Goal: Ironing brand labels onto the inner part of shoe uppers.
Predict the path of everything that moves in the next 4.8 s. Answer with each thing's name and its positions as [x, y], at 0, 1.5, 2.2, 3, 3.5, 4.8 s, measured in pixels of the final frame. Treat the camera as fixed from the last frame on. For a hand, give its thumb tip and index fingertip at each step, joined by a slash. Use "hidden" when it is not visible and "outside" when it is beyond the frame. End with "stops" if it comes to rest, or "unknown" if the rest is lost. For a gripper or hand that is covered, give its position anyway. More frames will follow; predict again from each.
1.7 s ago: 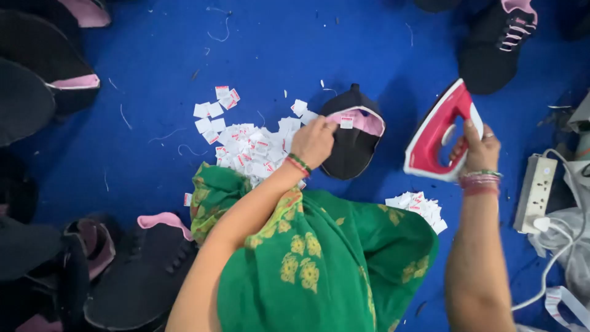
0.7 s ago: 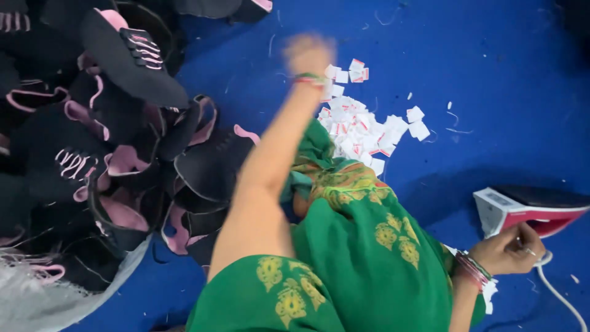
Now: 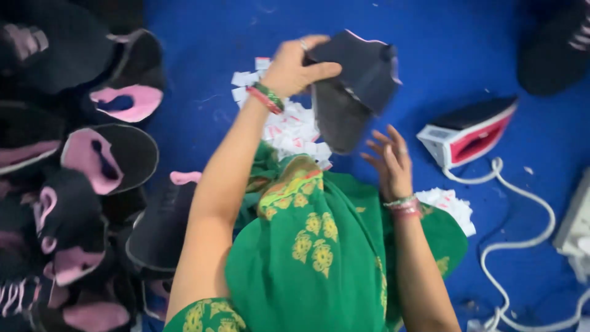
black shoe upper with pink lining: [352, 85] [380, 104] [384, 114] [384, 115] [386, 115] [389, 110]
small white and red brand label: hidden [273, 53] [378, 94] [389, 103] [392, 104] [392, 99]
left hand: [338, 70]/[332, 45] [275, 54]/[267, 51] [375, 90]/[381, 88] [391, 98]/[392, 97] [392, 100]/[394, 97] [377, 110]/[387, 97]
right hand: [387, 148]/[390, 129] [375, 139]/[395, 101] [383, 136]/[392, 108] [383, 139]/[396, 109] [384, 139]/[395, 108] [479, 144]/[491, 147]

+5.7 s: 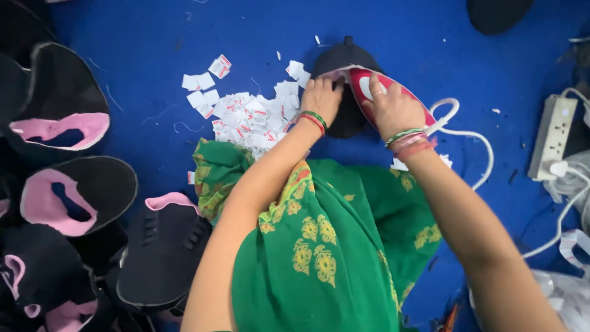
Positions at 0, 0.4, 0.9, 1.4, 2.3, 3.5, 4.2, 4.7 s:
red and white electric iron: [389, 100] [388, 103] [385, 108] [367, 101] [367, 111] [364, 101] [427, 120] [422, 72]
black shoe upper with pink lining: [345, 88] [343, 85] [344, 85] [349, 82] [347, 85] [343, 78] [318, 46] hidden
small white and red brand label: hidden hidden [344, 72] hidden hidden hidden [313, 34] hidden
left hand: [333, 92]/[340, 77] [335, 97]/[341, 77] [323, 90]/[330, 74] [327, 92]/[332, 61] [321, 87]/[332, 68] [317, 89]/[325, 69] [294, 43]/[310, 18] outside
right hand: [363, 106]/[372, 77] [361, 98]/[370, 72] [366, 99]/[380, 73] [351, 93]/[362, 71] [353, 103]/[363, 80] [351, 90]/[361, 68] [418, 110]/[433, 82] [457, 48]/[442, 55]

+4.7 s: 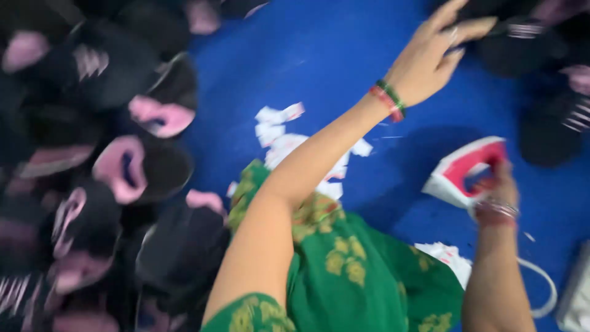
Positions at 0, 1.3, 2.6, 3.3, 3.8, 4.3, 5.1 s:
red and white electric iron: [468, 172] [482, 174] stops
black shoe upper with pink lining: [168, 97] [372, 181] [373, 173] [382, 176] stops
small white and red brand label: hidden [303, 112] [312, 130] [410, 158] [402, 161] [400, 159] [395, 157]
left hand: [460, 51]/[484, 24] [302, 118]/[301, 105] [311, 128]/[308, 125] [402, 157]/[402, 157] [405, 155]/[405, 157] [400, 166]/[406, 163] [385, 173]/[395, 160]
right hand: [505, 162]/[490, 164] [392, 187]/[409, 181] [374, 189]/[391, 165] [379, 188]/[406, 163] [379, 190]/[399, 166] [377, 189]/[400, 167] [383, 189]/[402, 160]

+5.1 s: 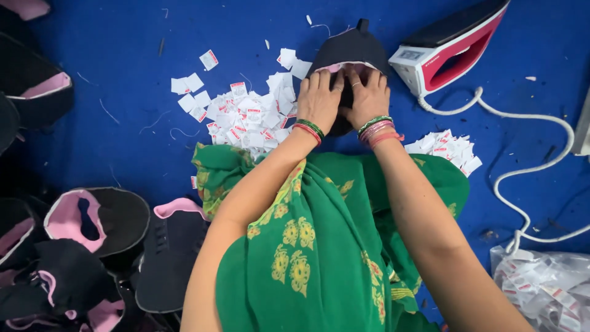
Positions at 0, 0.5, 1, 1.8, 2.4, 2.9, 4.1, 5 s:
red and white electric iron: [448, 51] [448, 51] [461, 61] [387, 73] [384, 80] [378, 82] [392, 88] [400, 81]
black shoe upper with pink lining: [347, 78] [348, 72] [352, 69] [349, 66] [352, 66] [351, 63] [352, 61] [354, 57]
small white and red brand label: [336, 68] [342, 56] stops
left hand: [333, 93]/[340, 70] [332, 84]/[338, 61] [333, 85]/[343, 61] [336, 80]/[341, 66] [335, 86]/[342, 67] [329, 88]/[329, 57] [331, 85]/[329, 46] [332, 84]/[330, 45]
right hand: [342, 110]/[348, 65] [477, 53]/[501, 48] [453, 43]/[477, 2] [352, 72]/[368, 46] [353, 68]/[370, 40] [351, 71]/[364, 46] [367, 84]/[378, 58] [371, 86]/[386, 60]

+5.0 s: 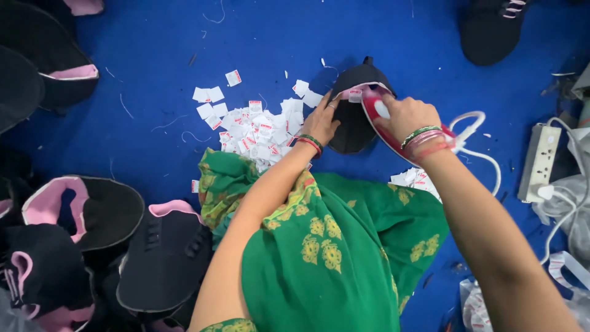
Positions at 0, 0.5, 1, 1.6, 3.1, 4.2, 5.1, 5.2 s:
red and white electric iron: [401, 124] [385, 125] [408, 131] [385, 123] [437, 113] [460, 117] stops
black shoe upper with pink lining: [83, 213] [83, 213] [83, 213] [83, 213] [100, 124] [365, 130] [371, 134] [371, 132]
small white and red brand label: hidden hidden hidden hidden hidden hidden [200, 106] [222, 105]
left hand: [336, 125]/[339, 94] [337, 124]/[340, 94] [331, 123]/[342, 95] [330, 126]/[342, 98] [139, 137]/[122, 115] [237, 87]/[236, 78] [204, 104]/[198, 98] [219, 101]/[217, 98]
right hand: [374, 128]/[387, 110] [364, 116]/[371, 93] [375, 127]/[387, 117] [361, 115]/[372, 98] [420, 130]/[418, 128] [364, 155]/[378, 148] [356, 156]/[365, 127] [356, 154]/[364, 126]

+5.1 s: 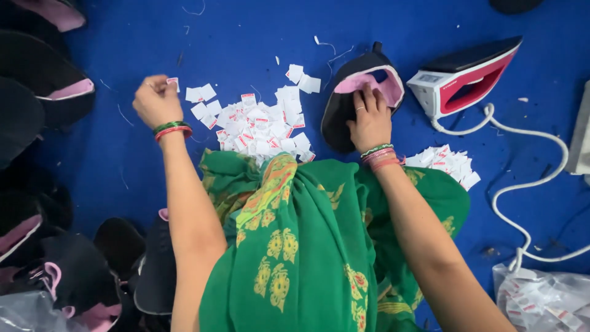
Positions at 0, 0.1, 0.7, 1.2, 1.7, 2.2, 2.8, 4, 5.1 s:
red and white electric iron: [463, 79] [463, 79] [463, 79] [463, 79] [463, 79] [463, 79] [463, 79] [403, 93] [400, 95]
black shoe upper with pink lining: [361, 101] [361, 99] [362, 94] [359, 96] [361, 96] [360, 93] [363, 91] [369, 84] [362, 81]
small white and red brand label: [172, 84] [194, 80] [363, 80] [361, 83] [361, 82] [358, 82] [358, 79] hidden hidden
left hand: [176, 81]/[168, 75] [189, 76]/[187, 74] [357, 72]/[358, 72] [358, 76]/[357, 75] [283, 60]/[277, 35] [338, 109]/[352, 80] [336, 107]/[352, 76] [341, 98]/[357, 71] [336, 96]/[342, 82]
right hand: [349, 125]/[357, 92] [350, 124]/[356, 91] [350, 118]/[362, 95] [348, 125]/[360, 86] [349, 126]/[360, 87] [362, 113]/[369, 77] [426, 87]/[435, 76] [374, 86]/[387, 60] [377, 85]/[387, 56]

